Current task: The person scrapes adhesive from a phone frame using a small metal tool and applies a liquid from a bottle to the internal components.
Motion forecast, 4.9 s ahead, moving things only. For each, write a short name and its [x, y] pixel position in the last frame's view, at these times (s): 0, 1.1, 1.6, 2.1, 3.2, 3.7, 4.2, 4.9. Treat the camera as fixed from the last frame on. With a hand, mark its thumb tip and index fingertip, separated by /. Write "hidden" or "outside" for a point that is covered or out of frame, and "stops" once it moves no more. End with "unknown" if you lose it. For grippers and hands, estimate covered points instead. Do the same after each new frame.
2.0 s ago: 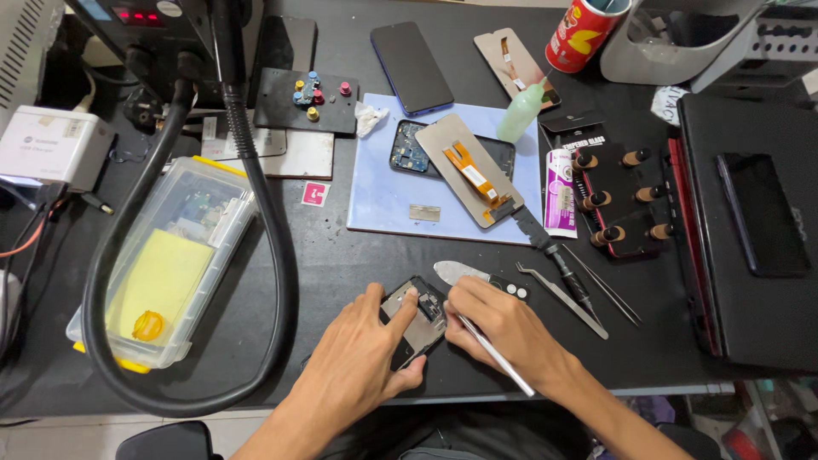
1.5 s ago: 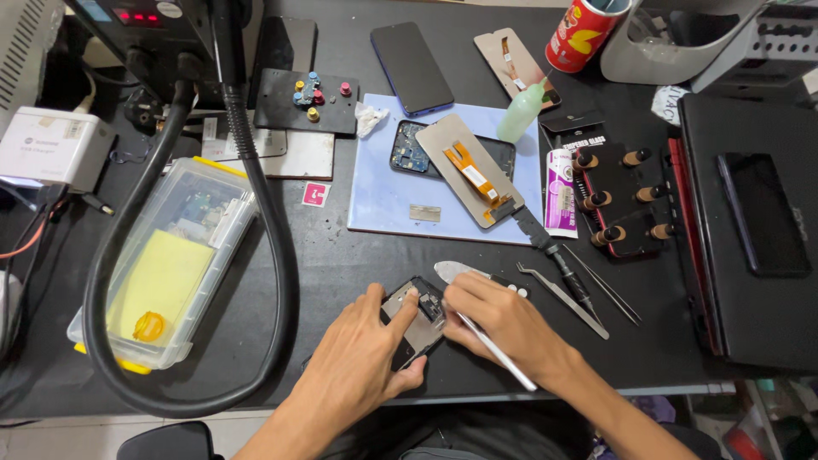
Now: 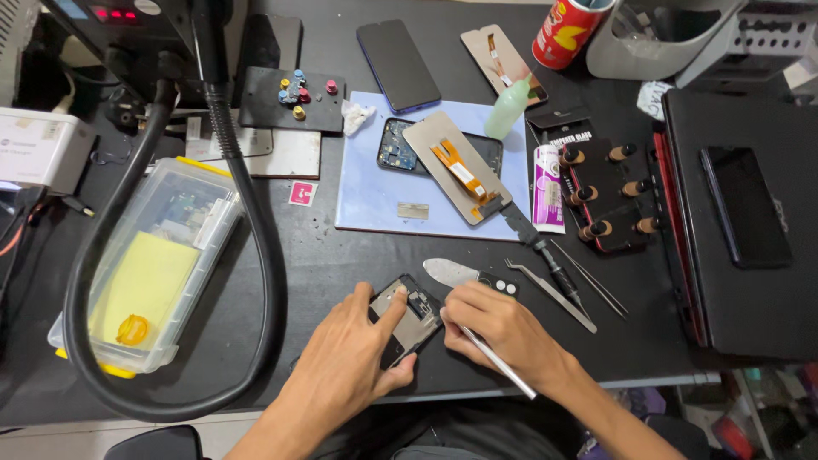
silver-handled scraper knife: [489, 354] [488, 373] [488, 367] [481, 360] [466, 339] [487, 360] [480, 349] [470, 316]
right hand: [450, 335]/[458, 325] [450, 348]/[455, 334] [449, 341]/[458, 329] [442, 335]/[459, 325] [432, 318]/[442, 306] [445, 336]/[458, 324] [438, 328]/[449, 316] [432, 311]/[434, 298]

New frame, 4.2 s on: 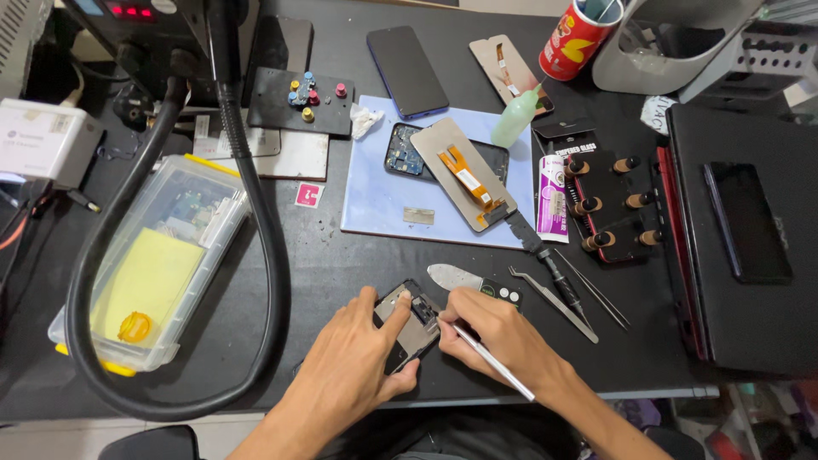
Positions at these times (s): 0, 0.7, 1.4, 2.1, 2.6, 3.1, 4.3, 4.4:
black phone frame with gray metal plate: [390, 331] [388, 333] [374, 336] [374, 337] [375, 336] [393, 301] [392, 318] [392, 318]
silver-handled scraper knife: [484, 355] [476, 322] [452, 302] [466, 315] [486, 308] [521, 323] [518, 407] [518, 412]
left hand: [412, 368]/[405, 297] [410, 370]/[403, 298] [401, 375]/[409, 300] [399, 370]/[408, 301] [399, 368]/[420, 305] [412, 365]/[446, 319] [422, 380]/[448, 334] [422, 380]/[448, 335]
right hand: [443, 333]/[454, 322] [438, 317]/[441, 303] [424, 295]/[427, 280] [429, 297]/[437, 290] [458, 285]/[456, 271] [475, 308]/[454, 296] [488, 380]/[500, 371] [489, 389]/[501, 378]

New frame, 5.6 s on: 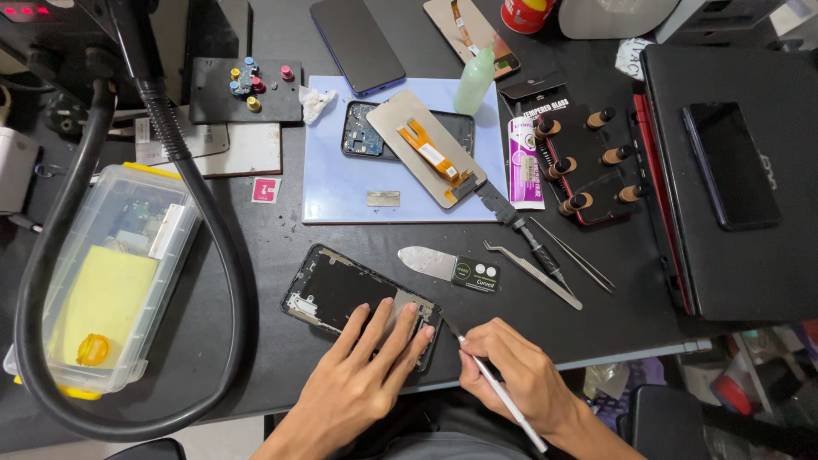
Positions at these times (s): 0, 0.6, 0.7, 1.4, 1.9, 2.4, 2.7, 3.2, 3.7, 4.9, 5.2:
black phone frame with gray metal plate: [362, 308] [362, 296] [365, 295] [366, 297] [367, 294] [367, 289] [376, 295] [377, 294] [377, 291] [377, 291] [372, 301]
silver-handled scraper knife: [495, 386] [490, 369] [491, 365] [506, 375] [497, 386] [491, 361] [511, 369] [511, 384] [508, 387] [499, 377] [502, 394]
left hand: [399, 367]/[426, 322] [387, 361]/[420, 317] [385, 360]/[421, 317] [407, 371]/[425, 321] [399, 363]/[424, 321] [376, 354]/[421, 320] [391, 361]/[426, 330] [395, 364]/[429, 326] [402, 368]/[430, 329] [397, 363]/[426, 326] [403, 373]/[428, 333]
right hand: [461, 360]/[469, 347] [463, 350]/[466, 339] [459, 345]/[464, 331] [464, 347]/[477, 339] [460, 352]/[469, 345] [458, 341]/[463, 328] [471, 345]/[478, 334] [469, 357]/[481, 348] [467, 358]/[481, 352] [466, 353]/[476, 347] [465, 366]/[477, 357]

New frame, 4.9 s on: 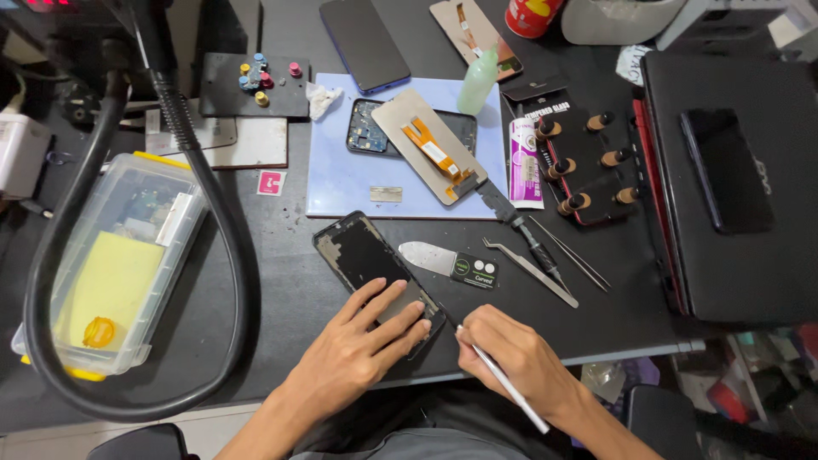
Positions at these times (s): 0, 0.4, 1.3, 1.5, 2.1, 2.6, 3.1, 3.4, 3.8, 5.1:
black phone frame with gray metal plate: [378, 284] [373, 295] [370, 294] [370, 292] [373, 289] [372, 325] [367, 319] [368, 324] [369, 324] [377, 324]
silver-handled scraper knife: [496, 371] [499, 387] [498, 377] [501, 380] [502, 379] [502, 395] [500, 384] stops
left hand: [397, 355]/[426, 319] [402, 366]/[427, 326] [400, 364]/[428, 324] [394, 360]/[425, 323] [394, 361]/[426, 323] [424, 378]/[434, 331] [408, 374]/[429, 327] [416, 373]/[430, 327] stops

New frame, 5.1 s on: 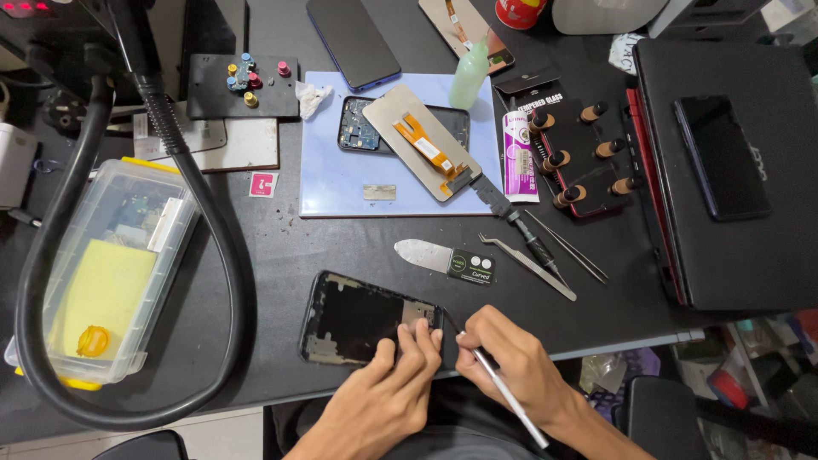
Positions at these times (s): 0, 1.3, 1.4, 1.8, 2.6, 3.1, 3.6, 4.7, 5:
black phone frame with gray metal plate: [372, 323] [365, 299] [365, 300] [367, 306] [368, 291] stops
silver-handled scraper knife: [497, 382] [498, 371] [497, 368] [507, 375] [508, 368] [506, 371] [489, 368] [499, 375] [500, 375]
left hand: [415, 375]/[427, 328] [392, 361]/[427, 320] [387, 362]/[426, 321] [410, 371]/[427, 325] [385, 354]/[423, 323] stops

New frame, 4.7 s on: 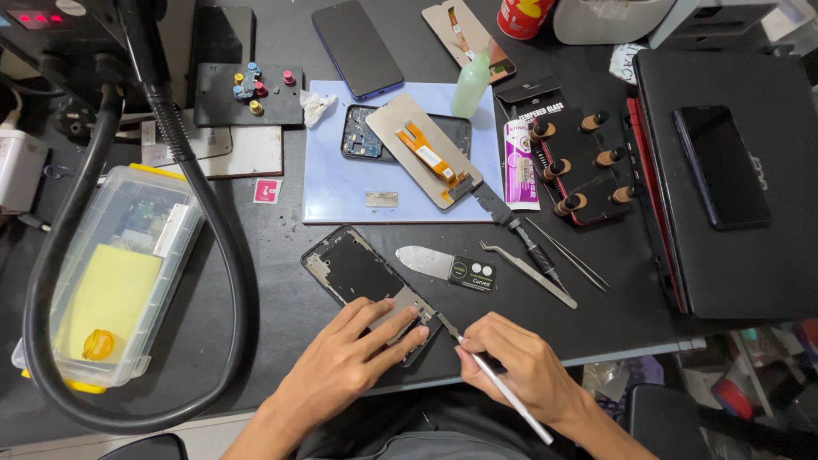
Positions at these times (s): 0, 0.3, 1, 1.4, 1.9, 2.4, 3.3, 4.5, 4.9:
silver-handled scraper knife: [496, 379] [497, 379] [492, 375] [487, 368] [491, 373] [481, 361] [474, 357] [486, 360] [507, 369]
right hand: [459, 357]/[470, 345] [459, 356]/[470, 346] [455, 350]/[467, 345] [452, 344]/[462, 334] [451, 348]/[465, 342] [446, 339]/[456, 331] [435, 333]/[446, 324] [456, 337]/[430, 299] [472, 346]/[479, 337]

